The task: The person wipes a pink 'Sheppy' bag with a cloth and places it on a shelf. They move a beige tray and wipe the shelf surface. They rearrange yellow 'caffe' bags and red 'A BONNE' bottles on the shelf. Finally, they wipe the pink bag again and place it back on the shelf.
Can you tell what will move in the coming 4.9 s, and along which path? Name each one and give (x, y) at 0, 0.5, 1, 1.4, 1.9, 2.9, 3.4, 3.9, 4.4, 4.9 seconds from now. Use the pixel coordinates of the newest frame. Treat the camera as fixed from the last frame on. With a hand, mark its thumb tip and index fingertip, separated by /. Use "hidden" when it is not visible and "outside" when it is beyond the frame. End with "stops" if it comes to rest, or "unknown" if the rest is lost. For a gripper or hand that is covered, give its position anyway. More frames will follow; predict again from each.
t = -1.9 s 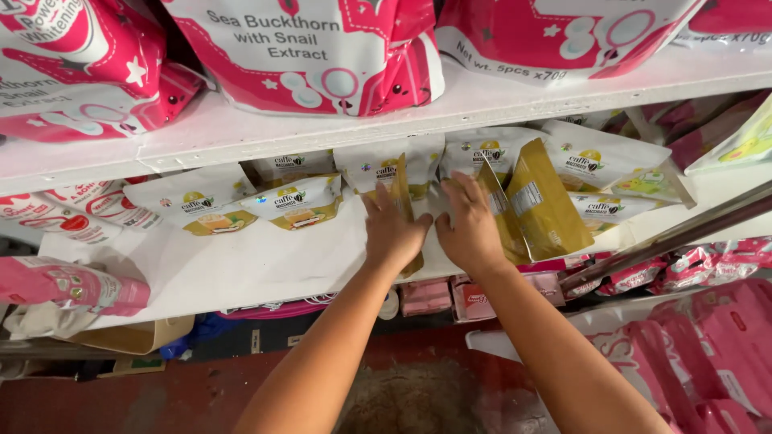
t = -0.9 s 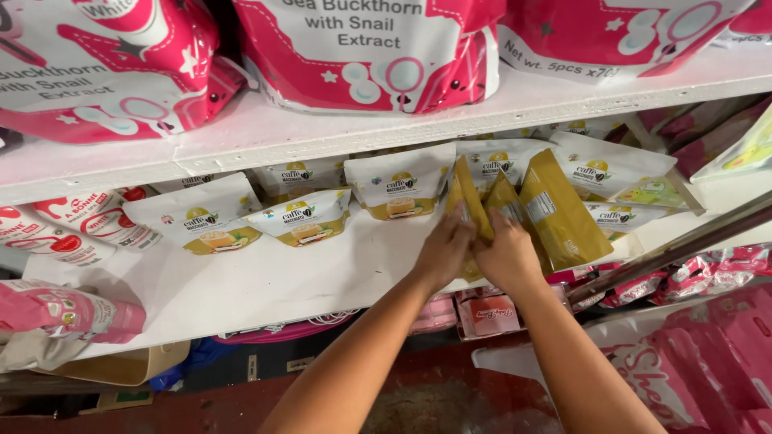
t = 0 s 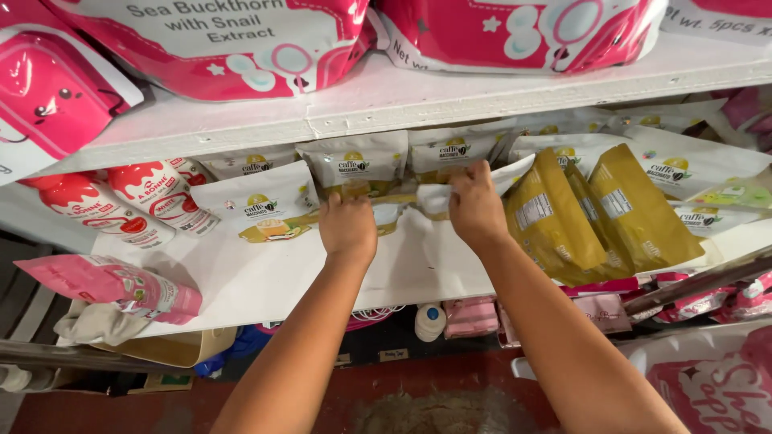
white and yellow caffe bag: (379, 213) (435, 232) (466, 217) stops
white and yellow caffe bag: (470, 193) (495, 213) (503, 221) (503, 205) (494, 227) stops
white and yellow caffe bag: (263, 206) (263, 206) (263, 206) (263, 206) (263, 206) (263, 206) (263, 206) (242, 217) (340, 242) (383, 241)
white and yellow caffe bag: (353, 165) (353, 165) (353, 165) (353, 165) (353, 165) (353, 165) (353, 165) (343, 207) (396, 218) (413, 215)
left hand: (363, 212)/(363, 212) (421, 224)/(420, 223) (469, 211)/(464, 211) (458, 197)/(433, 185) (409, 236)/(375, 192) (328, 224)/(308, 176) (304, 214)/(266, 163) (286, 211)/(281, 185) (358, 242)/(367, 231) (385, 255)/(398, 239)
right hand: (458, 200)/(454, 181) (520, 215)/(507, 209) (513, 234)/(511, 224) (484, 229)/(484, 184) (420, 246)/(422, 194) (367, 224)/(365, 171) (362, 186)/(364, 123) (352, 185)/(366, 178) (408, 199)/(424, 199) (419, 214)/(434, 201)

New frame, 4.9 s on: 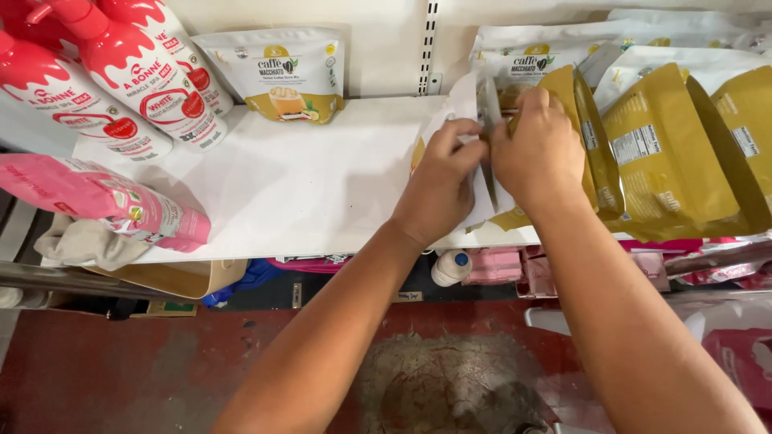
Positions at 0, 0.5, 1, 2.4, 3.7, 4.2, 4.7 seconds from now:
white and yellow caffe bag: (456, 157) (530, 144) stops
white and yellow caffe bag: (495, 127) (570, 131) stops
white and yellow caffe bag: (277, 76) (277, 76) (277, 76) (410, 132) (490, 112) (465, 126) (465, 126)
left hand: (458, 174)/(485, 151) (398, 149)/(365, 91) (321, 135)/(281, 57) (435, 200)/(382, 116) (499, 177)/(464, 115) (462, 169)/(444, 93) (336, 185)/(281, 95)
right hand: (503, 125)/(524, 109) (400, 147)/(414, 86) (355, 116)/(359, 45) (420, 162)/(428, 143) (496, 161)/(538, 112) (473, 160)/(518, 82) (373, 201)/(390, 91)

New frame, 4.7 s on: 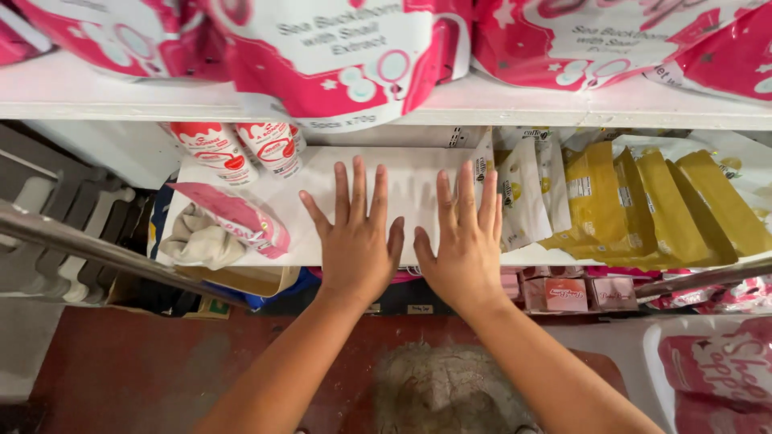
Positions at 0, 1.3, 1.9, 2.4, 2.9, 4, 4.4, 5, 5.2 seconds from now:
beige cloth: (201, 240) (201, 240) (201, 240) (201, 240) (201, 240) (172, 226) (268, 259) (321, 243) (283, 232)
left hand: (399, 222)/(378, 167) (97, 324)/(10, 230) (28, 301)/outside (21, 309)/outside (147, 262)/(120, 209) (134, 272)/(105, 228) (192, 256)/(166, 210) (234, 248)/(205, 200) (235, 248)/(209, 198)
right hand: (422, 234)/(444, 172) (150, 363)/(137, 261) (118, 329)/(113, 237) (59, 310)/(49, 231) (161, 273)/(157, 221) (176, 252)/(187, 224) (252, 279)/(280, 240) (311, 247)/(327, 218) (254, 241)/(274, 205)

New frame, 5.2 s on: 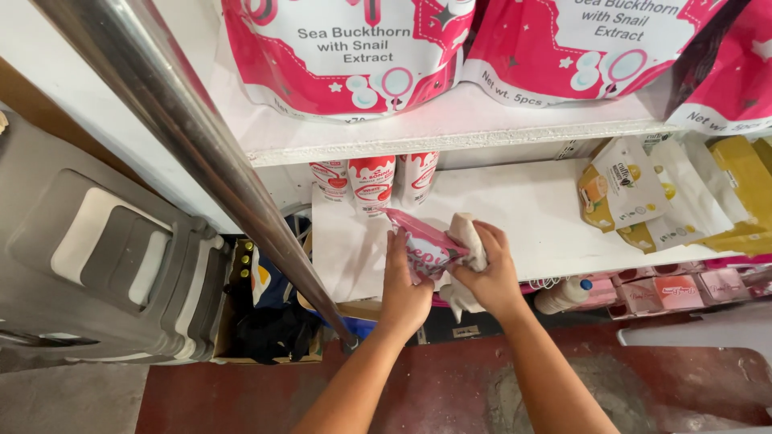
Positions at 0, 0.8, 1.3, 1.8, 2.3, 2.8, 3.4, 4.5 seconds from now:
pink Sheppy bag: (425, 247) (372, 238) (358, 239) (368, 230) (368, 230) (368, 230) (377, 233) outside
beige cloth: (466, 256) (405, 249) (402, 259) (469, 221) (466, 230) (467, 234) (425, 263) outside
left hand: (429, 276)/(399, 229) (392, 269)/(363, 231) (388, 261)/(335, 230) (451, 266)/(439, 213) (455, 272)/(438, 222) (435, 262)/(415, 245) (377, 249)/(383, 244) (342, 287)/(440, 344)
right hand: (452, 266)/(468, 228) (400, 262)/(400, 235) (397, 267)/(398, 233) (450, 231)/(483, 200) (454, 258)/(474, 221) (448, 266)/(453, 231) (431, 276)/(450, 224) unknown

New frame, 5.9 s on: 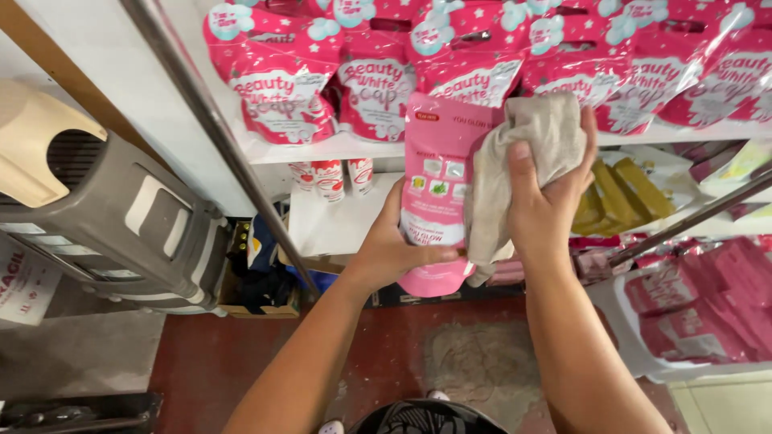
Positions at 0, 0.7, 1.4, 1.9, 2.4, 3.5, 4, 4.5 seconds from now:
pink Sheppy bag: (442, 195) (479, 207) (440, 187) (419, 192) (408, 181) (418, 198) (394, 197) (380, 187)
beige cloth: (525, 163) (525, 165) (460, 152) (454, 133) (423, 164) (434, 137) (452, 173) (413, 199)
left hand: (453, 256)/(426, 175) (502, 252)/(461, 191) (446, 218)/(416, 158) (427, 238)/(407, 170) (418, 224)/(396, 161) (430, 237)/(404, 171) (401, 230)/(384, 181) (378, 195)/(365, 167)
right hand: (513, 150)/(579, 115) (517, 165)/(539, 128) (431, 180)/(470, 118) (452, 141)/(466, 102) (421, 191)/(435, 142) (428, 154)/(438, 111) (454, 178)/(465, 136) (430, 200)/(453, 149)

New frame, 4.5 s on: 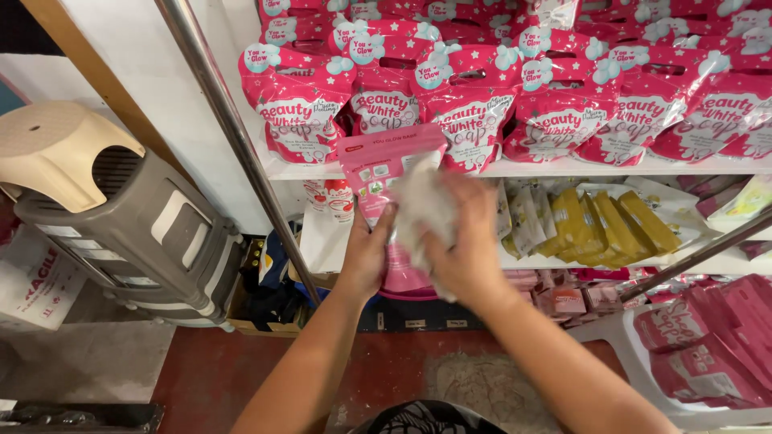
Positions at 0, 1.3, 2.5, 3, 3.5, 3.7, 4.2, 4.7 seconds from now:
pink Sheppy bag: (392, 207) (400, 231) (400, 228) (398, 228) (387, 227) (391, 229) (370, 207) (377, 188)
beige cloth: (422, 217) (474, 233) (468, 214) (487, 193) (413, 220) (428, 199) (416, 241) (389, 225)
left hand: (390, 214)/(379, 188) (396, 244)/(389, 215) (393, 239)/(386, 210) (394, 237)/(385, 211) (388, 237)/(375, 205) (377, 228)/(378, 205) (329, 202)/(355, 185) (338, 203)/(388, 197)
right hand: (438, 219)/(460, 173) (461, 210)/(459, 189) (454, 211)/(457, 181) (478, 196)/(515, 165) (409, 223)/(447, 178) (416, 196)/(445, 146) (405, 268)/(427, 224) (368, 269)/(356, 232)

